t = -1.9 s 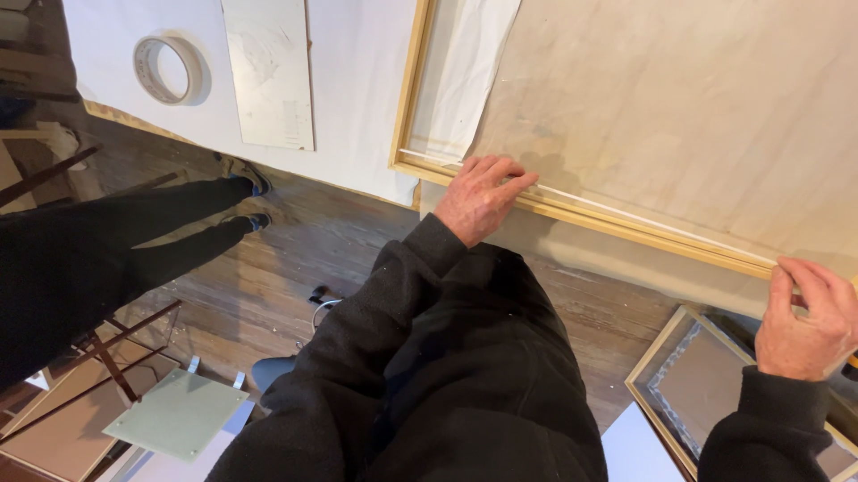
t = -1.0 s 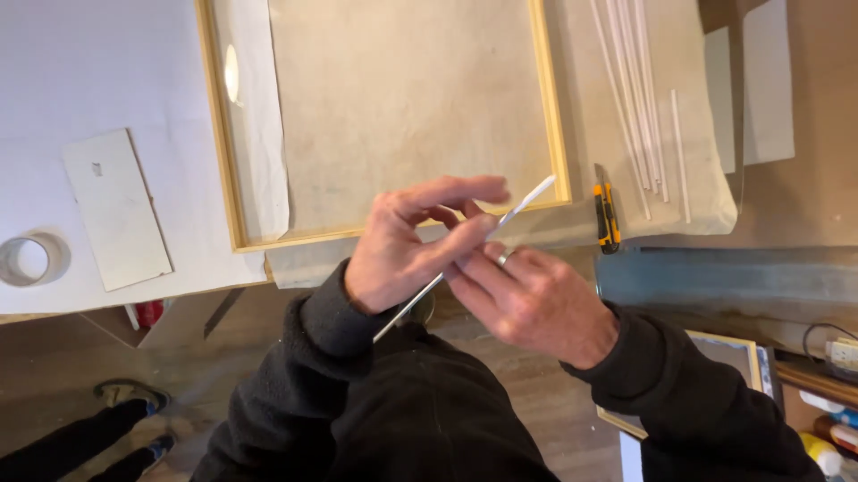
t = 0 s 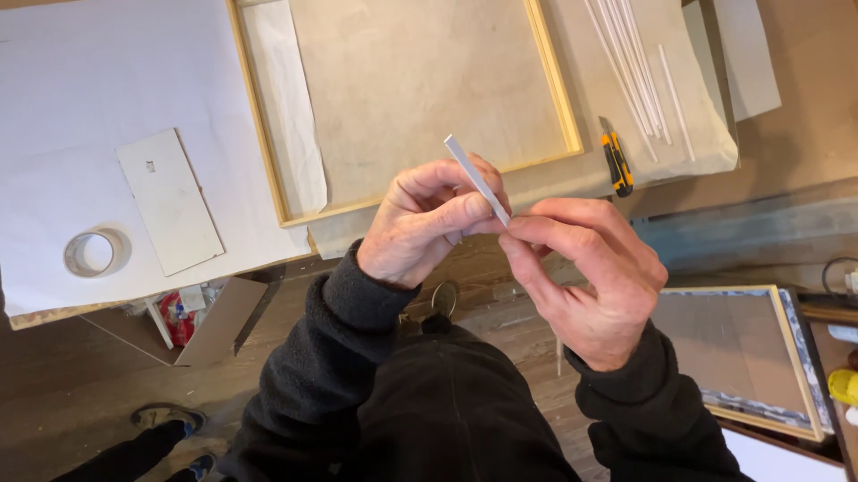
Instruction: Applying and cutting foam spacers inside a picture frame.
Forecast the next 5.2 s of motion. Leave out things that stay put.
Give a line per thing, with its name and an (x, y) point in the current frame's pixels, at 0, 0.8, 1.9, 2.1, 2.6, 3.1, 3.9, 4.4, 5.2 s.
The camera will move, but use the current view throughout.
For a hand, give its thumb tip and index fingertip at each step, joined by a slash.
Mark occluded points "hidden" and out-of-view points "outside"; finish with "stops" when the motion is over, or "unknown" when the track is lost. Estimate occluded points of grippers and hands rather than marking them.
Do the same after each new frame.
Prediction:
long white foam spacer strip: (499, 212) (513, 237) (478, 242) (471, 241) (420, 224) (439, 208) (435, 212) (427, 209) (426, 211)
left hand: (476, 206)/(483, 191) (500, 246)/(509, 232) (454, 225)/(460, 211) (441, 209)/(450, 194) (427, 229)/(436, 185) (474, 281)/(477, 268) (471, 281)/(474, 263) (470, 278)/(475, 261) (456, 270)/(462, 252)
right hand: (510, 234)/(520, 225) (522, 265)/(533, 252) (531, 283)/(544, 272) (526, 293)/(524, 275) (486, 289)/(504, 273) (479, 289)/(501, 278) (479, 295)/(496, 283) (478, 291)/(495, 275) (488, 287)/(498, 283)

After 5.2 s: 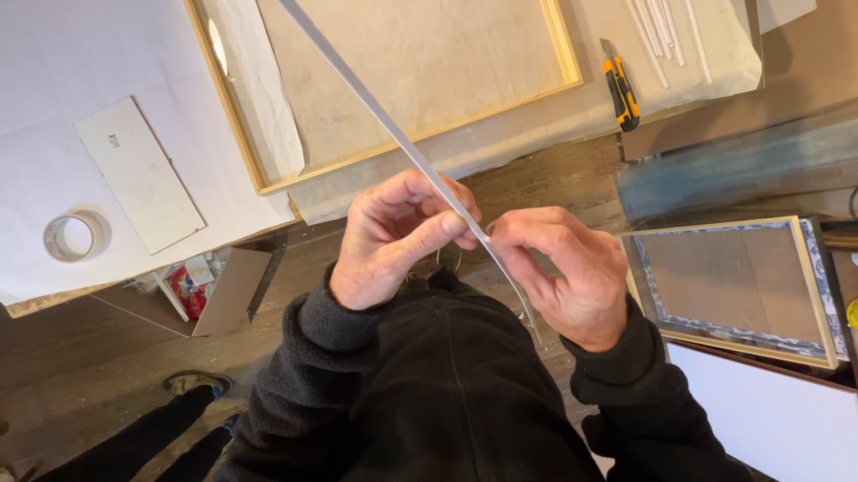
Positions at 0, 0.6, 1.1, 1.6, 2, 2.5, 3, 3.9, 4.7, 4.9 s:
long white foam spacer strip: (416, 158) (325, 170) (315, 171) (349, 169) (356, 161) (359, 155) (367, 153) (359, 155) (363, 159) (330, 166)
left hand: (455, 227)/(461, 205) (306, 160)/(304, 145) (421, 236)/(427, 221) (438, 240)/(448, 229) (441, 237)/(451, 226) (445, 234)/(457, 221) (449, 234)/(463, 222) (451, 233)/(461, 222) (436, 225)/(445, 211) (380, 201)/(388, 187)
right hand: (494, 242)/(505, 238) (470, 295)/(479, 265) (476, 265)/(483, 255) (458, 251)/(458, 251) (467, 250)/(469, 253) (472, 247)/(487, 265) (472, 248)/(509, 278) (469, 251)/(509, 279) (489, 243)/(497, 260) (522, 245)/(525, 253)

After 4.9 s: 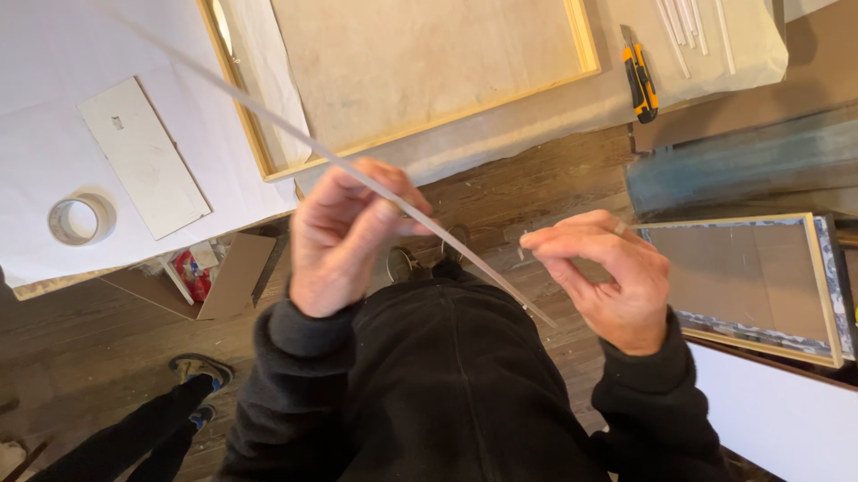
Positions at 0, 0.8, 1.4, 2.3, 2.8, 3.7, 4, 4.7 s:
long white foam spacer strip: (335, 161) (291, 179) (280, 168) (283, 164) (307, 170) (398, 124) (476, 121) (451, 209)
left hand: (388, 199)/(396, 183) (404, 249)/(410, 225) (421, 253)/(425, 228) (418, 248)/(424, 220) (397, 233)/(400, 202) (393, 190)/(415, 157) (350, 232)/(357, 211) (324, 254)/(334, 223)
right hand: (536, 245)/(539, 255) (467, 279)/(480, 283) (462, 266)/(495, 294) (466, 274)/(494, 293) (504, 271)/(513, 290) (562, 200)/(551, 188) (529, 122)/(499, 68) (575, 179)/(571, 160)

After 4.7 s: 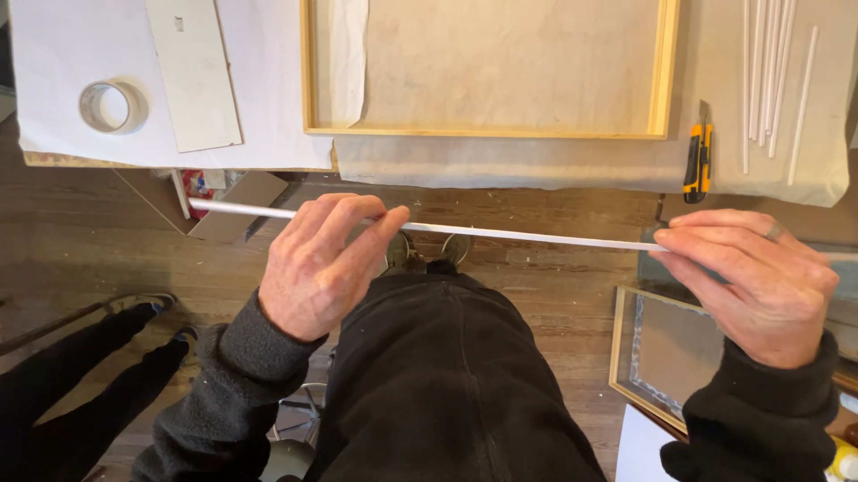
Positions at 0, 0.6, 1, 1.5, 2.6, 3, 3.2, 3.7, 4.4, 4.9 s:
long white foam spacer strip: (523, 237) (451, 256) (441, 252) (468, 225) (480, 158) (495, 128) (495, 124) (495, 117) (489, 132) (488, 134)
left hand: (380, 233)/(403, 208) (411, 245)/(430, 238) (414, 247)/(427, 231) (418, 228)/(427, 206) (422, 161)/(432, 135) (436, 141)/(445, 129) (437, 137)/(443, 125) (436, 123)/(444, 113) (431, 141)/(435, 138) (427, 149)/(430, 144)
right hand: (655, 252)/(662, 234) (512, 262)/(508, 249) (537, 282)/(537, 237) (604, 254)/(601, 231) (619, 179)/(613, 165) (573, 128)/(567, 115) (572, 123)/(566, 112) (572, 125)/(561, 117) (561, 127)/(552, 123) (557, 129)/(549, 123)

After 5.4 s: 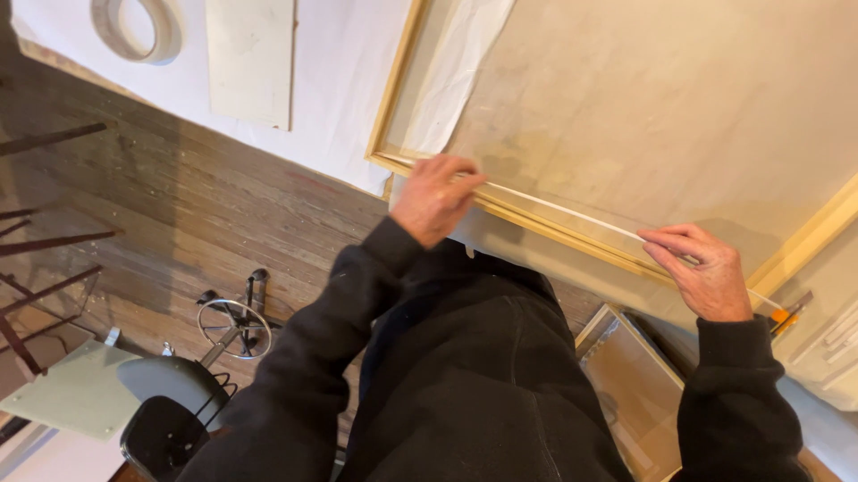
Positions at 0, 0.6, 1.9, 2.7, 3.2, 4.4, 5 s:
long white foam spacer strip: (570, 212) (573, 211) (586, 233) (586, 231) (577, 230) (556, 221) (501, 199)
left hand: (472, 194)/(482, 179) (386, 175)/(395, 122) (384, 159)/(389, 149) (377, 155)/(380, 145) (377, 156)/(380, 145) (379, 152)/(383, 151) (368, 144)/(368, 153)
right hand: (649, 251)/(645, 237) (648, 250)/(645, 237) (641, 259)/(641, 254) (743, 301)/(734, 296) (737, 310)/(729, 311) (572, 251)/(581, 231) (505, 228)/(512, 207)

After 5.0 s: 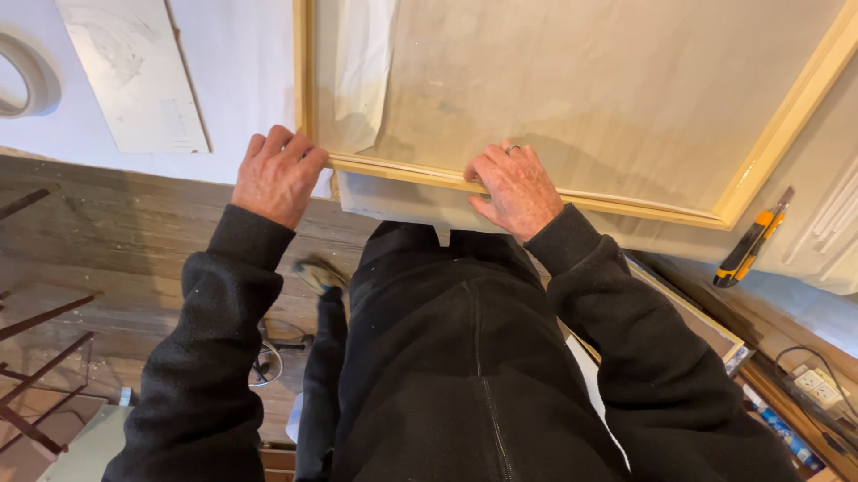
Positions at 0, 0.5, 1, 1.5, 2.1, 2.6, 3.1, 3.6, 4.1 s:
long white foam spacer strip: (463, 174) (507, 188) (506, 188) (513, 185) (542, 186) (549, 188) stops
left hand: (314, 154)/(316, 163) (309, 158)/(307, 167) (320, 163)/(315, 170) (324, 160)/(316, 152) (331, 155)/(325, 145) (324, 155)/(332, 143) (324, 156)/(328, 144) (328, 154)/(336, 144) (331, 154)/(335, 144)
right hand: (475, 202)/(475, 180) (399, 193)/(393, 169) (361, 188)/(354, 161) (505, 196)/(502, 186) (655, 222)/(657, 212) (729, 236)/(729, 225) (747, 237)/(757, 234) stops

